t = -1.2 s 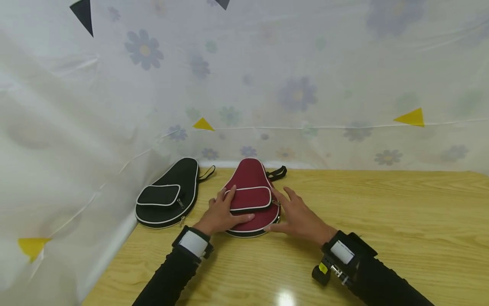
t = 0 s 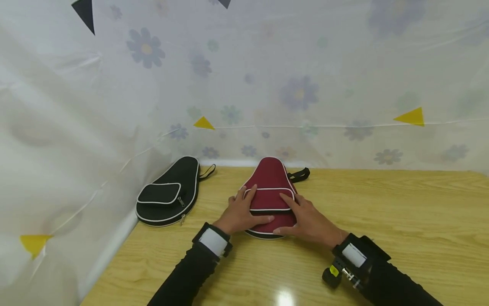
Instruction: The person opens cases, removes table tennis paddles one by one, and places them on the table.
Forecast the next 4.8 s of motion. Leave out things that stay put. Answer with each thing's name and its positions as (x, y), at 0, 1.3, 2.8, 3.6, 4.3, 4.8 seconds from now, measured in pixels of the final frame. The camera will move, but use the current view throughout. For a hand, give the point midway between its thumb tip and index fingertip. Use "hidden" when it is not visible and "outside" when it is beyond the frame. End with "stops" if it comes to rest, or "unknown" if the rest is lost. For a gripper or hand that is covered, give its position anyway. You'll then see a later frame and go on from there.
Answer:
red table tennis paddle case: (270, 196) (283, 196) (291, 197) (299, 198) stops
left hand: (266, 201) (277, 202) unknown
right hand: (281, 212) (294, 214) (302, 215) (312, 217) stops

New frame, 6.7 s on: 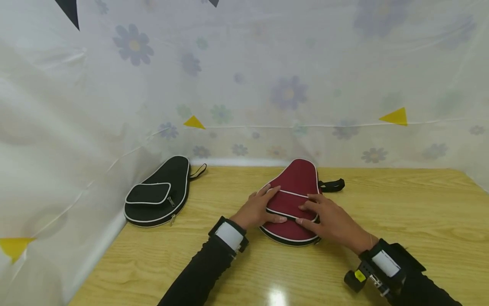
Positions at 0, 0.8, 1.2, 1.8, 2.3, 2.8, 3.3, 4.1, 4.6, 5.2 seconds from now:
red table tennis paddle case: (294, 199) (296, 200) (296, 202) (297, 203) (299, 205) (297, 205) (296, 205) (297, 206) (298, 209) (299, 211)
left hand: (284, 202) (282, 202) (279, 200) (278, 199) (273, 198) (271, 201) (283, 213) stops
right hand: (302, 216) (300, 222) (297, 224) (296, 226) (292, 229) (305, 193) (305, 187) (307, 189) (309, 193) (311, 196)

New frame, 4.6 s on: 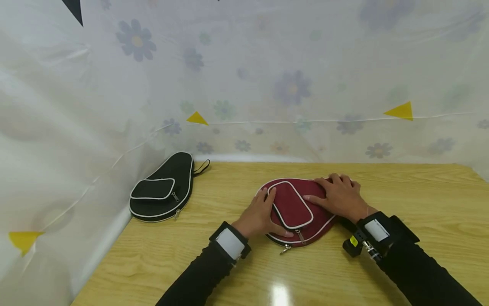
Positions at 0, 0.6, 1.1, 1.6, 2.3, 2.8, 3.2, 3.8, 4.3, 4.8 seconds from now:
left hand: (284, 209) (283, 209) (283, 208) (282, 208) (280, 205) (280, 208) (271, 234) (269, 238) (269, 241) (266, 239)
right hand: (313, 189) (314, 191) (316, 193) (319, 196) (321, 196) (321, 198) (313, 193) (287, 200) (281, 201) (281, 202)

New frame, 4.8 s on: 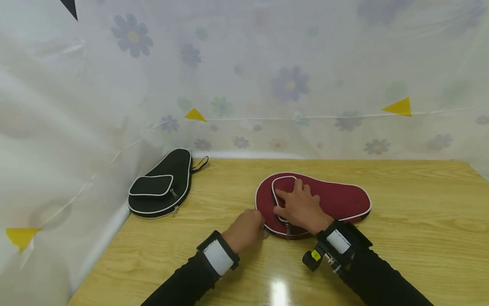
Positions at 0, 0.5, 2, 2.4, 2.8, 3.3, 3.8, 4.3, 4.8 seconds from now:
red table tennis paddle case: (305, 203) (303, 202) (300, 197) (298, 196) stops
right hand: (279, 199) (279, 201) (285, 208) (286, 209) (288, 210) (286, 210) (282, 198) stops

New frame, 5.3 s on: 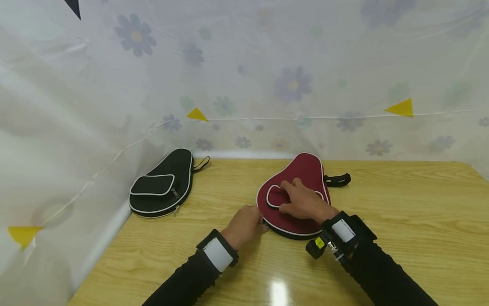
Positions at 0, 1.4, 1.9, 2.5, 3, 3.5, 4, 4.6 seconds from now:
right hand: (283, 198) (287, 203) (293, 206) (289, 209) (277, 205) (279, 206) (278, 208) (279, 211)

